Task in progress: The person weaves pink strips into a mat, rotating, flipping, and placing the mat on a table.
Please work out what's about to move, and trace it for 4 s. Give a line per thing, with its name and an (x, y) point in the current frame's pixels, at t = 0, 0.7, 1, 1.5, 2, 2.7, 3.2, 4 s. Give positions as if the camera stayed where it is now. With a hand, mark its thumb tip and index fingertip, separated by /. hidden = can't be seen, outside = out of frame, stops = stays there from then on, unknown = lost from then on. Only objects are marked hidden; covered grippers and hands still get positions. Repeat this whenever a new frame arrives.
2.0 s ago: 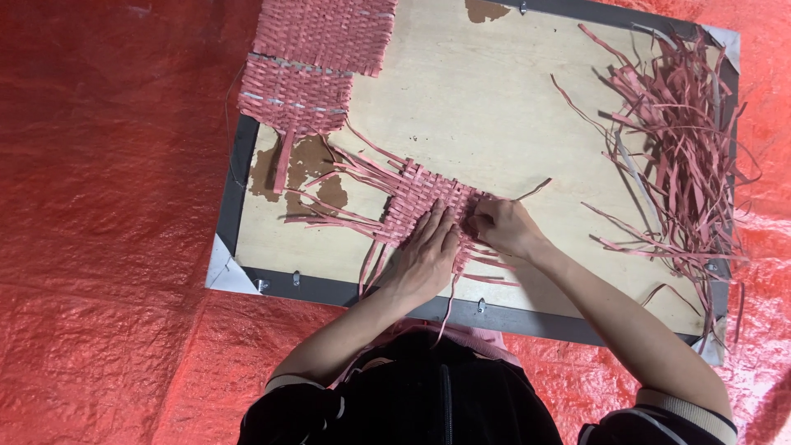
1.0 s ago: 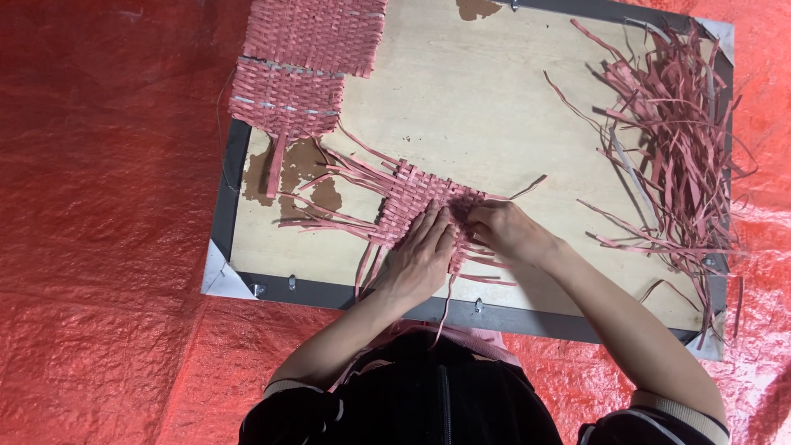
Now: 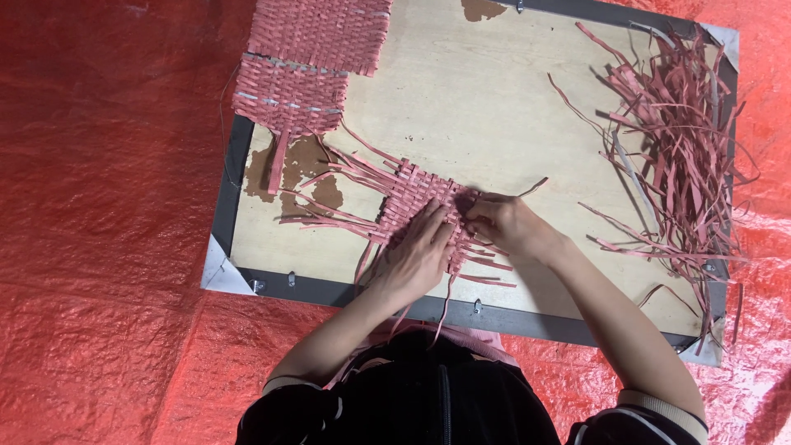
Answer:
left hand: (452, 246)/(449, 230) (441, 221)/(434, 219) (432, 209)/(433, 215) (442, 208)/(432, 212) (434, 211)/(423, 215) (437, 205)/(422, 208) (425, 180)/(413, 188) (435, 191)/(421, 194)
right hand: (471, 229)/(464, 222) (464, 224)/(466, 226) (468, 219)/(462, 221) (470, 229)/(467, 225) (480, 223)/(479, 222) (477, 228)/(471, 219) (470, 230)/(472, 223) (471, 225)/(481, 221)

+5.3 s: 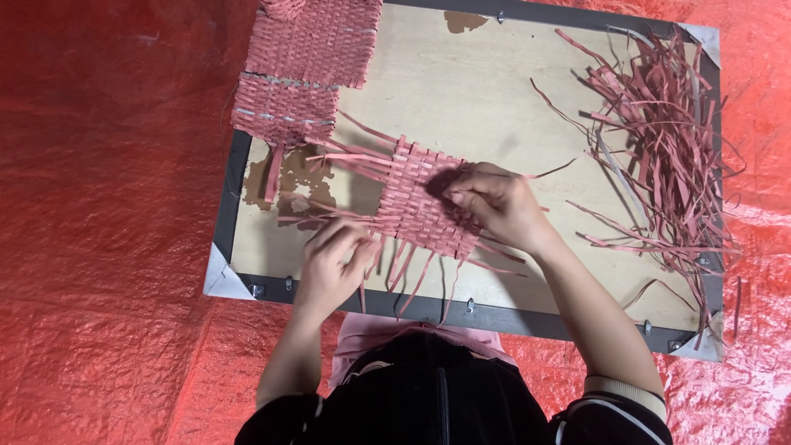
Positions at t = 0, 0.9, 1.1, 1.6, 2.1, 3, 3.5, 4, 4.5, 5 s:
pink woven mat with loose strip ends: (433, 199) (446, 191) (449, 188) (442, 183) (432, 184) (439, 184) stops
left hand: (375, 238)/(372, 244) (386, 222)/(409, 229) (395, 237)/(417, 242) (425, 265)/(440, 247) (440, 213)/(455, 202) (426, 210)/(418, 187) (433, 208)/(424, 184) (437, 202)/(437, 186) (418, 204)/(427, 199) (434, 193)/(437, 179)
right hand: (453, 195)/(449, 195) (474, 170)/(470, 173) (481, 160)/(475, 167) (481, 172)/(477, 177) (459, 198)/(453, 202) (503, 210)/(498, 228) (493, 212)/(491, 222) (470, 205)/(473, 213) (467, 206)/(468, 210) (461, 206)/(469, 204)

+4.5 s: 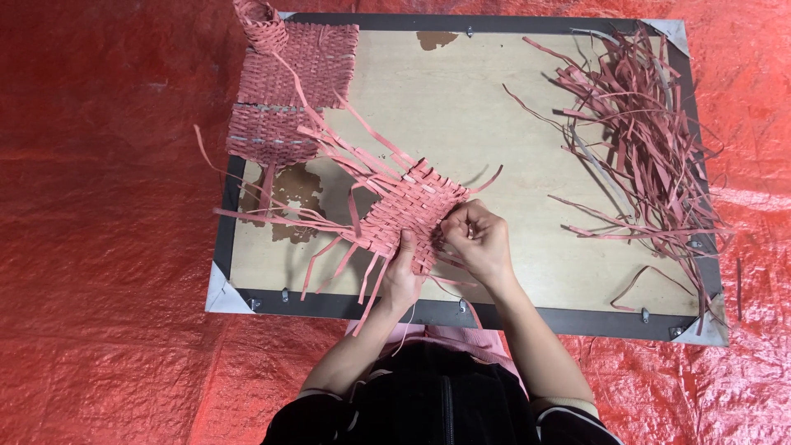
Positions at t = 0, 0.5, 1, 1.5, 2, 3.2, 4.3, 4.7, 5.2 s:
pink woven mat with loose strip ends: (412, 215) (413, 215) (415, 211) (416, 211) (411, 209) (427, 214) stops
left hand: (402, 229)/(411, 223) (411, 218)/(415, 205) (416, 223)/(403, 201) (418, 224)/(411, 207) (413, 220)/(408, 206) (435, 235)/(428, 212) (404, 221)/(423, 208) (407, 222)/(411, 205) (415, 228)/(410, 206)
right hand: (448, 228)/(448, 232) (439, 228)/(447, 226) (444, 220)/(448, 219) (450, 219)/(452, 220) (433, 217)/(437, 216) (432, 203)/(431, 197) (450, 234)/(457, 244) (444, 217)/(447, 227) (443, 216)/(449, 226)

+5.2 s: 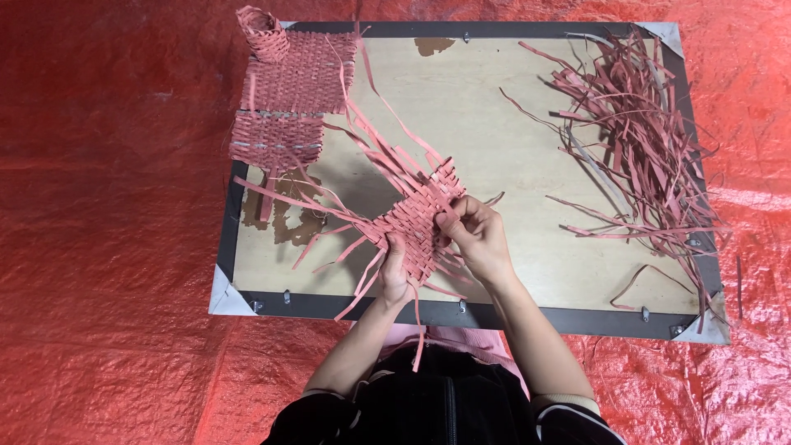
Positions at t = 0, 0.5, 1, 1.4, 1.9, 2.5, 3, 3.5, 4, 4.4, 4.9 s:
pink woven mat with loose strip ends: (421, 220) (426, 223) (419, 217) (421, 219) (423, 217) (432, 227) (426, 216) (441, 230) (465, 222) (458, 218) (456, 219)
left hand: (409, 230)/(405, 209) (401, 230)/(410, 209) (393, 226)/(405, 207) (397, 230)/(404, 206) (402, 230)/(397, 212) (426, 233)/(425, 223) (402, 233)/(398, 217) (409, 255)/(426, 236) (389, 229)/(411, 220) (429, 245)/(433, 224) (434, 229)/(427, 250)
right hand: (436, 218)/(443, 228) (433, 222)/(443, 231) (437, 224)/(442, 220) (435, 216)/(441, 220) (430, 215)/(429, 211) (436, 203)/(437, 203) (433, 203)/(425, 196) (459, 205)/(452, 213) (451, 225)/(452, 226) (438, 217)/(441, 216) (439, 223)/(438, 223)

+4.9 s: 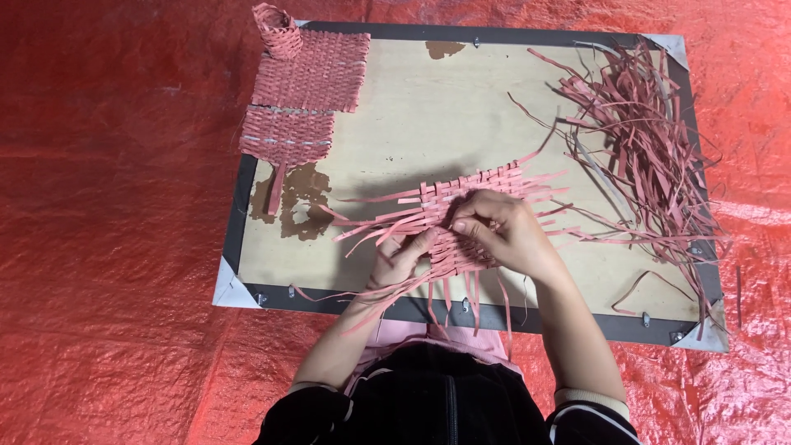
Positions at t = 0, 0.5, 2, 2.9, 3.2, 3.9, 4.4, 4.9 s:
left hand: (443, 230)/(435, 251) (450, 232)/(448, 247) (458, 212)/(454, 240) (441, 212)/(441, 232) (435, 195)/(429, 217) (371, 202)/(375, 202) (452, 241)/(446, 203) (455, 238)/(443, 197)
right hand: (451, 223)/(450, 223) (467, 230)/(470, 230) (461, 221)/(457, 223) (457, 211)/(452, 209) (448, 226)/(449, 201) (507, 208)/(505, 181) (497, 236)/(499, 210) (502, 227)/(503, 199)

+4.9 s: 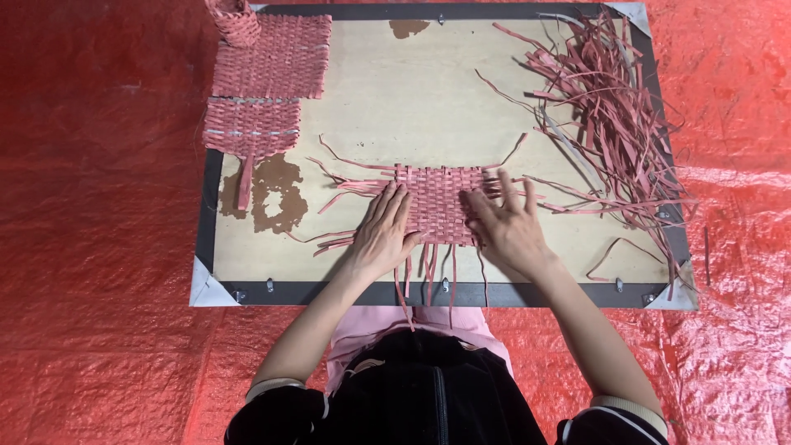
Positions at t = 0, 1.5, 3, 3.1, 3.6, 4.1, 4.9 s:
left hand: (425, 235)/(410, 195) (380, 240)/(376, 222) (382, 236)/(379, 223) (381, 236)/(379, 223) (398, 247)/(387, 224) (395, 238)/(386, 217) (403, 215)/(397, 180)
right hand: (470, 222)/(470, 193) (489, 234)/(486, 222) (502, 198)/(499, 186) (497, 202)/(495, 192) (475, 226)/(471, 217) (475, 205)/(472, 185) (480, 195)/(477, 175)

